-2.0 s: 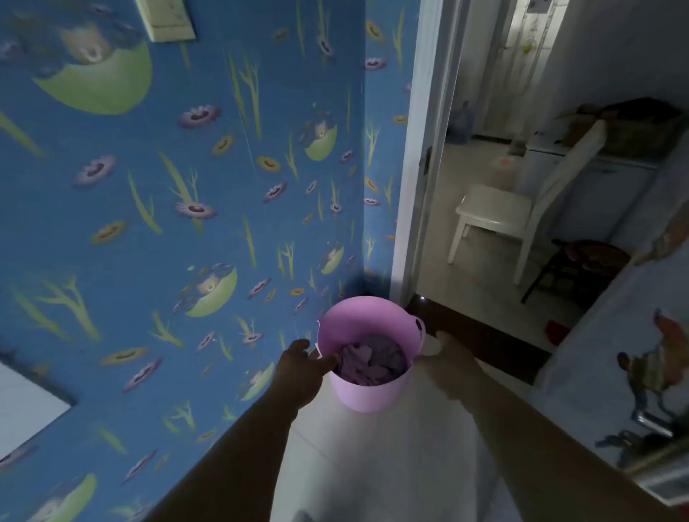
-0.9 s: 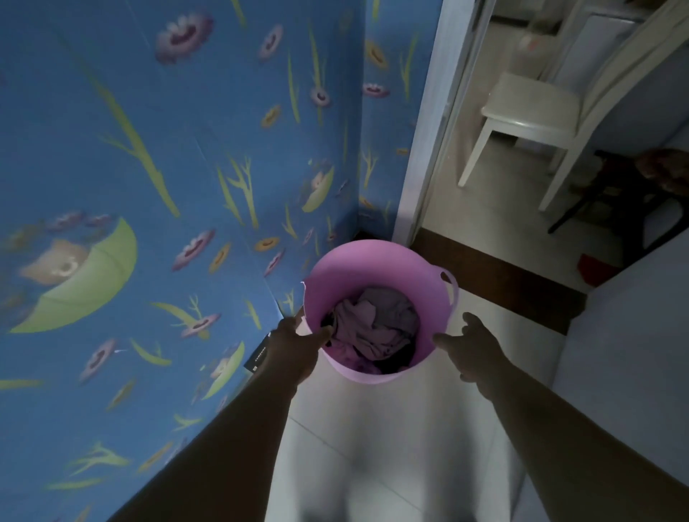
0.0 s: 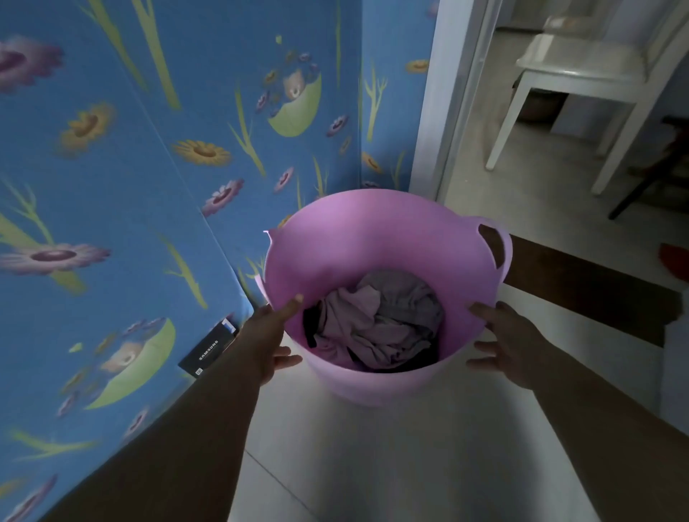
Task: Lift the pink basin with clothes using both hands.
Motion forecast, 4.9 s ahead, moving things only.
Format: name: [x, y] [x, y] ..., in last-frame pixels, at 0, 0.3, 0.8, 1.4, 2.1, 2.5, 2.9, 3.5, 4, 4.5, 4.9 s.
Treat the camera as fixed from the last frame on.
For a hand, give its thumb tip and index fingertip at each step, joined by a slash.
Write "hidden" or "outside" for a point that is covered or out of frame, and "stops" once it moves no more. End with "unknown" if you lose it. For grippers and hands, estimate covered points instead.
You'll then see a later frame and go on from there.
pink basin with clothes: [381, 293] [381, 293] [379, 294] [380, 294] [379, 295] [379, 294] [380, 294] [379, 295] [385, 289] [403, 247] [420, 174]
left hand: [304, 293]/[292, 306] [307, 294]/[300, 305] [306, 304]/[293, 307] [296, 308]/[294, 307] [291, 315]/[297, 313] [291, 315]/[298, 313] [289, 315]/[296, 313] [290, 319]/[298, 313] [288, 310]/[295, 306] [281, 259]/[286, 258] [235, 145]/[252, 155]
right hand: [465, 308]/[484, 306] [463, 303]/[464, 296] [463, 318]/[460, 298] [470, 321]/[463, 300] [470, 315]/[464, 298] [468, 319]/[459, 308] [471, 319]/[462, 307] [470, 324]/[462, 306] [483, 318]/[470, 300] [543, 269]/[518, 254] [686, 129]/[618, 136]

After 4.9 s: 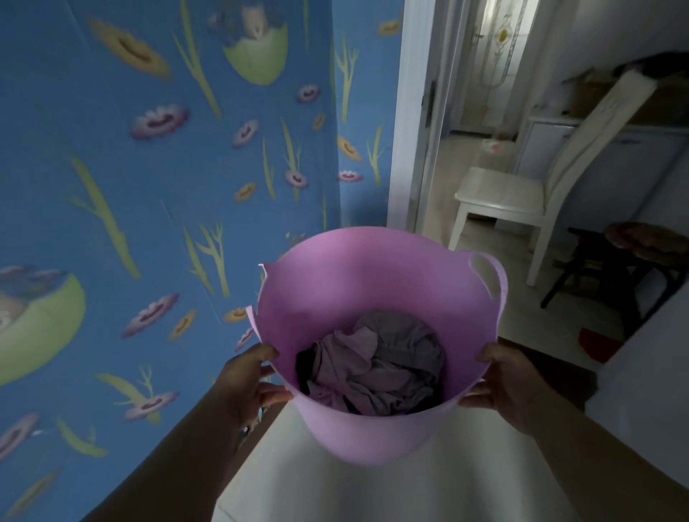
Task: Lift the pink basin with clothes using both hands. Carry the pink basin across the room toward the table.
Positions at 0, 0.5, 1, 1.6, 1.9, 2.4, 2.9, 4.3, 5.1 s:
pink basin with clothes: [377, 339] [383, 274] [373, 190] [365, 129] [376, 132] hidden hidden hidden hidden
left hand: [279, 360]/[284, 354] [248, 297]/[263, 294] [189, 209]/[208, 222] [93, 142]/[144, 169] outside/[64, 211] unknown
right hand: [476, 361]/[460, 348] [527, 293]/[503, 281] [595, 184]/[546, 198] outside/[596, 136] outside/[661, 121] unknown

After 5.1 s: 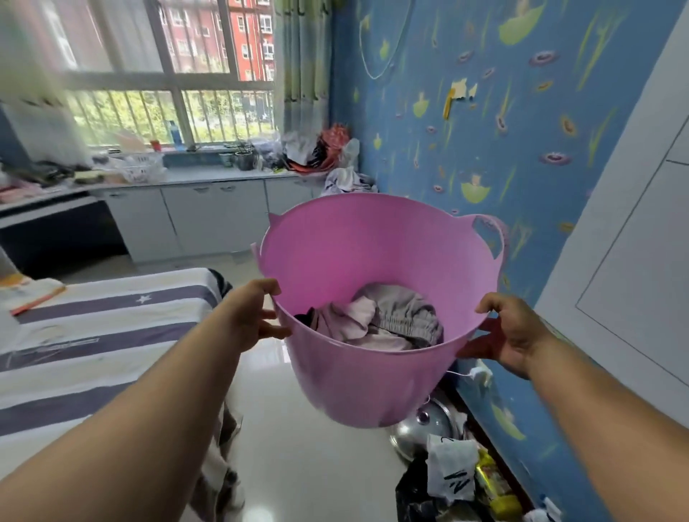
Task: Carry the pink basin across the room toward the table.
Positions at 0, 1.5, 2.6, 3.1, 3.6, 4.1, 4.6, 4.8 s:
pink basin with clothes: [378, 302] [265, 203] [220, 171] [216, 160] [212, 150] [188, 149] [160, 145] [154, 145]
left hand: [281, 298]/[283, 295] [202, 206]/[205, 211] [170, 170]/[172, 175] [174, 159]/[177, 163] [175, 150]/[176, 154] [153, 151]/[153, 153] [126, 147]/[124, 154] [123, 149]/[122, 152]
right hand: [474, 314]/[461, 308] [317, 191]/[312, 196] [259, 163]/[259, 166] [250, 152]/[247, 157] [242, 143]/[238, 146] [217, 141]/[213, 144] [189, 136]/[184, 140] [181, 137]/[175, 140]

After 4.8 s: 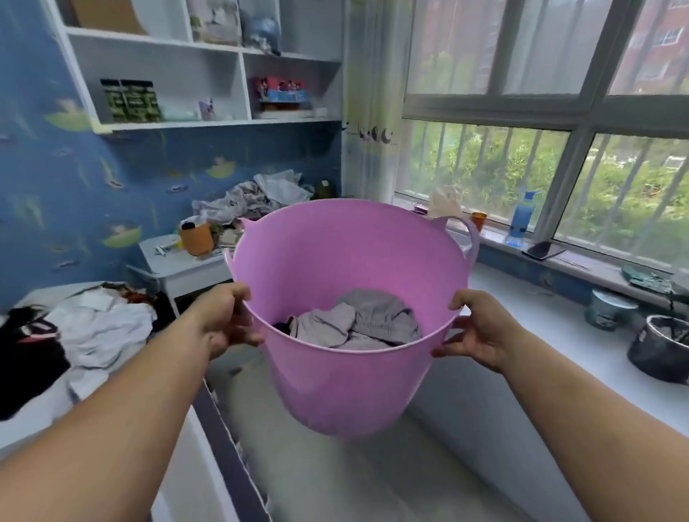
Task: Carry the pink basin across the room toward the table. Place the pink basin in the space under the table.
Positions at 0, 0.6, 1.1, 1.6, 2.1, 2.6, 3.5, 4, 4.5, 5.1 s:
pink basin with clothes: [350, 310] [370, 281] [328, 288] [300, 289] [295, 290] [289, 285] [287, 301] [297, 306] [298, 304] [292, 305]
left hand: [254, 302]/[255, 306] [288, 294]/[287, 295] [261, 311]/[258, 311] [243, 317]/[242, 322] [252, 319]/[251, 320] [260, 321]/[257, 317] [256, 325]/[254, 323] [269, 329]/[269, 322] [272, 323]/[273, 320] [269, 320]/[270, 318]
right hand: [447, 314]/[435, 300] [445, 268]/[429, 264] [389, 276]/[379, 275] [353, 284]/[344, 280] [343, 286]/[334, 282] [332, 282]/[321, 279] [321, 300]/[317, 300] [328, 310]/[324, 307] [323, 304]/[321, 301] [317, 302]/[316, 301]

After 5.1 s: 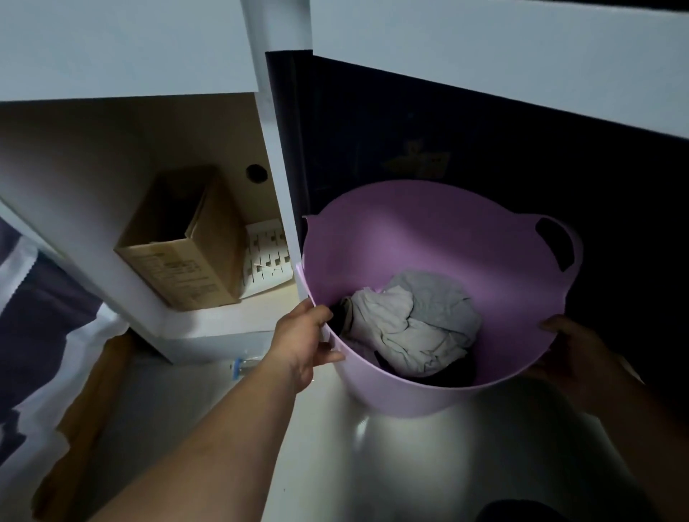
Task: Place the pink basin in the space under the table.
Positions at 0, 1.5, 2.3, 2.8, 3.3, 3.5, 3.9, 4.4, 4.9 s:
pink basin with clothes: [431, 296] [428, 273] [417, 265] [416, 262] [415, 262] stops
left hand: [327, 320]/[338, 308] [347, 279]/[349, 273] [341, 270]/[338, 264] [340, 268]/[327, 263] [337, 266]/[334, 260] [339, 268]/[341, 264] [340, 262]/[335, 258] [339, 259]/[332, 255] [340, 261]/[330, 256]
right hand: [536, 327]/[525, 317] [523, 280]/[509, 280] [508, 265]/[493, 267] [500, 268]/[492, 264] stops

